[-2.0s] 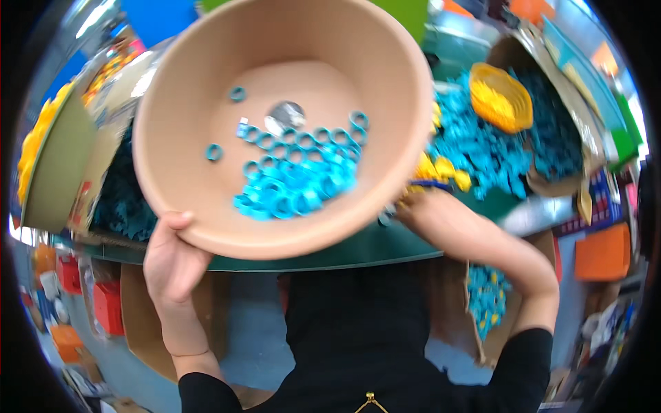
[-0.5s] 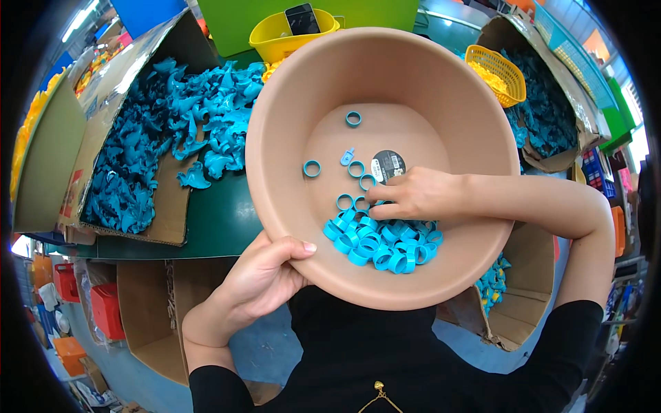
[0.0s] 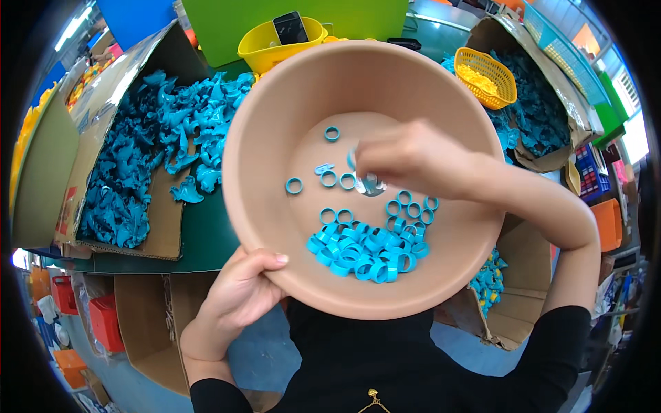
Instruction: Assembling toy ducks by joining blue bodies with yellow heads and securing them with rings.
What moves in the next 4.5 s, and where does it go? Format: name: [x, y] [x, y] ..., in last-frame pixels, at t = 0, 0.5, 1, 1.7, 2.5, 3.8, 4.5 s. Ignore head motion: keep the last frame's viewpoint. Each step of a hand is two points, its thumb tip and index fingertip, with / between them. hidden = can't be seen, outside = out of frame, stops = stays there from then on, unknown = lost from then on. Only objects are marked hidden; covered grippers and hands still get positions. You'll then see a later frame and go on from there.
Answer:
tan plastic basin of rings: [364, 178] [317, 148] [352, 171] [360, 152] outside [444, 19] [442, 19]
blue plastic ring: [354, 159] [444, 215] hidden hidden hidden hidden hidden
left hand: [279, 258]/[292, 224] [225, 266]/[233, 219] [248, 295]/[257, 241] [240, 271]/[253, 223] [592, 269]/[534, 310] [165, 21]/[178, 56] [116, 67]/[117, 79]
right hand: [389, 173]/[377, 171] [453, 227]/[447, 222] [451, 182]/[443, 159] [468, 102]/[463, 55] outside [450, 27]/[455, 33] [468, 92]/[474, 81]

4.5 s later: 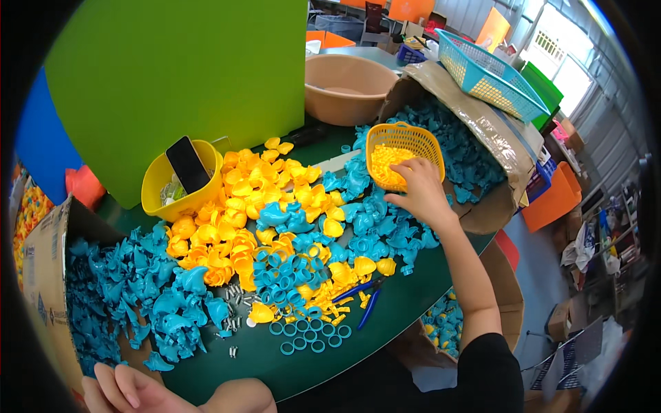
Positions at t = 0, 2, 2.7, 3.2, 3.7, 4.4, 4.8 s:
yellow mesh basket: [404, 156] [299, 152] stops
black case: [306, 135] [493, 209] [493, 205] hidden hidden hidden hidden
right hand: [389, 186]/[395, 168] [499, 246]/[501, 248] [496, 211]/[507, 209] [356, 324]/[349, 319] [363, 317]/[355, 313] [261, 265]/[258, 260] [256, 278]/[254, 277]

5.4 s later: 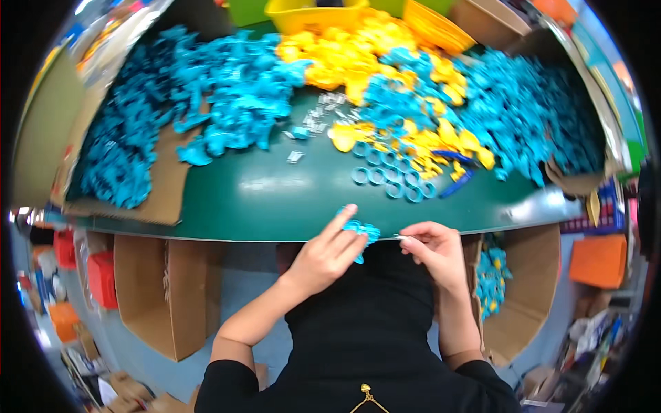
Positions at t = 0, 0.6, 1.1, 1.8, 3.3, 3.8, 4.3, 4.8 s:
blue toy body half: [359, 233] [366, 239] [369, 240] [394, 234] [382, 230] [366, 230] [366, 230] [370, 225]
small metal spring pin: [398, 237] [388, 246] [385, 245] [397, 215] [388, 212] [390, 222] hidden hidden
small yellow toothed insert: hidden hidden hidden [436, 186] [392, 230] [379, 237] [382, 247] [384, 245]
yellow curved shell piece: [485, 158] [485, 158] [485, 158] [485, 158] [485, 158] [488, 167] [390, 224] [377, 217]
left hand: [353, 246]/[360, 235] [359, 247]/[370, 241] [362, 247]/[370, 240] [384, 251]/[393, 236] [368, 248]/[380, 238] [367, 249]/[370, 240] [365, 252]/[368, 246] [368, 252]/[373, 248]
right hand: [404, 238]/[402, 230] [393, 247]/[387, 248] [389, 245]/[385, 252] [441, 194]/[445, 187] [439, 215]/[439, 205] [490, 176]/[492, 161] [394, 224]/[394, 217] [386, 225]/[390, 218]

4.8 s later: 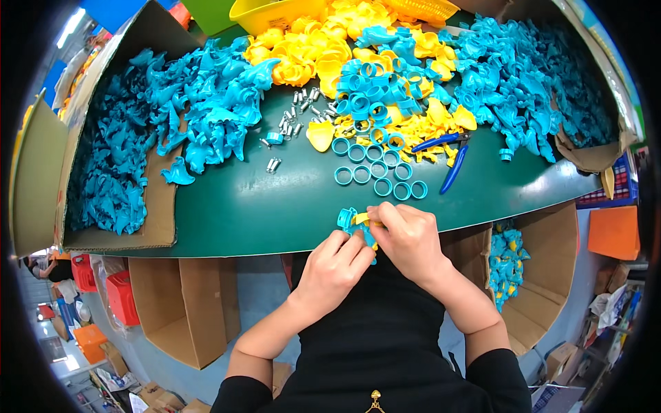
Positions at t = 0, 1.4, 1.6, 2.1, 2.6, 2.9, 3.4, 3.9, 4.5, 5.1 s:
blue toy body half: [356, 226] [369, 268] [369, 272] [367, 270] [386, 250] [378, 254] [378, 256] [371, 258] [371, 258] [428, 179]
small metal spring pin: hidden [358, 238] [352, 246] [337, 257] [363, 253] [374, 268] hidden hidden hidden hidden
yellow curved shell piece: [362, 218] [353, 268] [355, 277] [358, 285] [389, 271] [390, 277] [390, 279] [403, 273] [395, 263] [410, 214]
blue toy body half: hidden hidden hidden [486, 110] [477, 188] [405, 250] [399, 253] [386, 259] [388, 247] [433, 175]
left hand: [358, 256]/[362, 251] [335, 246]/[379, 243] [338, 262]/[379, 243] [342, 283]/[374, 232] [381, 276]/[381, 215] [393, 283]/[380, 214] [392, 286]/[379, 219] [379, 282]/[370, 220] [349, 264]/[361, 227] [351, 221]/[340, 208]
right hand: [375, 224]/[377, 217] [473, 117]/[467, 106] [467, 99]/[465, 88] [497, 105]/[488, 93] [465, 204]/[483, 175] [396, 271]/[404, 226] [390, 273]/[397, 231] [378, 281]/[381, 230] [390, 280]/[398, 240] [422, 199]/[433, 159]

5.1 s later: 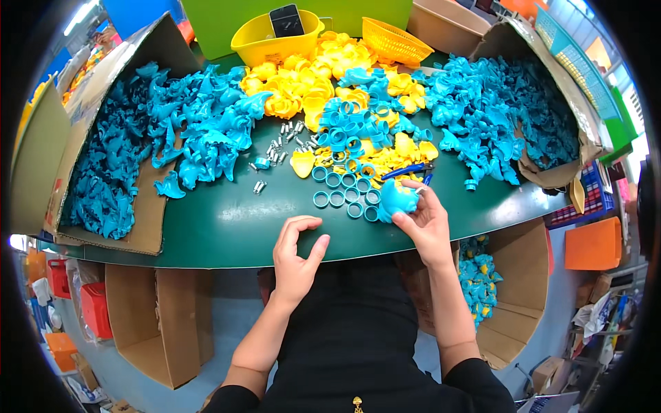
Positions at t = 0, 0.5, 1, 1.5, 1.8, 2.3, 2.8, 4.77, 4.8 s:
blue toy body half: [396, 201] [388, 208] [503, 243] hidden hidden hidden hidden hidden hidden
yellow curved shell piece: [381, 230] [389, 202] hidden hidden hidden hidden hidden hidden hidden
blue toy body half: [401, 198] [392, 210] [507, 242] hidden hidden hidden hidden hidden hidden
blue toy body half: hidden hidden hidden [236, 210] [281, 246] [325, 257] [324, 257] [338, 244] [339, 243]
small metal spring pin: hidden hidden hidden hidden [288, 199] [348, 253] [342, 250] [339, 227] [340, 226]
left hand: [327, 239]/[318, 226] [328, 240]/[326, 232] [238, 175]/[227, 170] [243, 215]/[232, 214] [287, 262]/[283, 245] [320, 268]/[325, 256] [320, 266]/[326, 255] [341, 265]/[341, 255] [342, 264]/[341, 255]
right hand: [391, 219]/[401, 185] [383, 225]/[396, 193] [508, 241]/[520, 225] [267, 196]/[264, 186] [294, 207]/[295, 200] [353, 249]/[348, 253] [345, 246]/[349, 255] [358, 249]/[354, 241] [359, 248]/[355, 240]

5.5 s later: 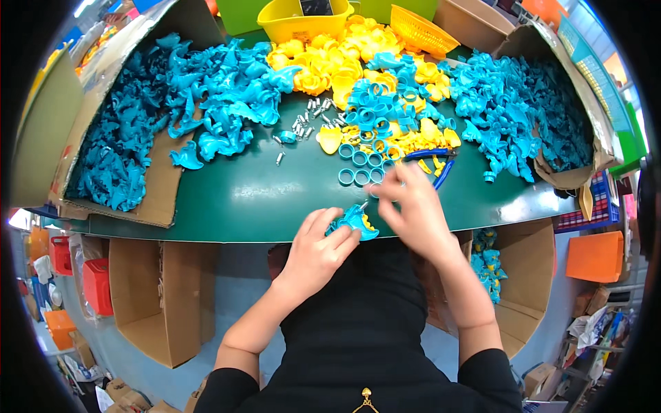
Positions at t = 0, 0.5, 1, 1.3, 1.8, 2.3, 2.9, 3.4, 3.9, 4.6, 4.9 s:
blue toy body half: [354, 223] [338, 220] [338, 216] [336, 216] [336, 216] [336, 215] [339, 215] [355, 259] [390, 255] [380, 236] [372, 239]
small metal spring pin: [362, 206] [365, 221] hidden hidden hidden hidden hidden hidden [401, 232] [374, 241] [372, 251]
small yellow toothed insert: [368, 222] [351, 234] [354, 235] [351, 238] [352, 238] [352, 237] [355, 235] [373, 268] [402, 252] [384, 225] [378, 230]
yellow curved shell piece: [329, 139] [344, 133] [348, 205] [346, 207] [346, 209] [346, 209] [347, 209] [356, 241] [380, 241] [386, 255] [380, 261]
blue toy body half: hidden hidden hidden hidden hidden hidden [498, 168] [498, 168] [498, 174] [427, 224] [397, 238]
left hand: [345, 242]/[353, 231] [338, 238]/[338, 231] [343, 241]/[343, 233] [341, 241]/[342, 235] unknown
right hand: [385, 201]/[365, 184] [358, 137]/[343, 127] [353, 207]/[360, 202] [353, 207]/[360, 205] [351, 209]/[359, 207] [353, 210]/[363, 210] [357, 213]/[367, 210] [371, 247]/[372, 235] [497, 174]/[501, 170] [424, 244]/[438, 204] [389, 261]/[399, 219]

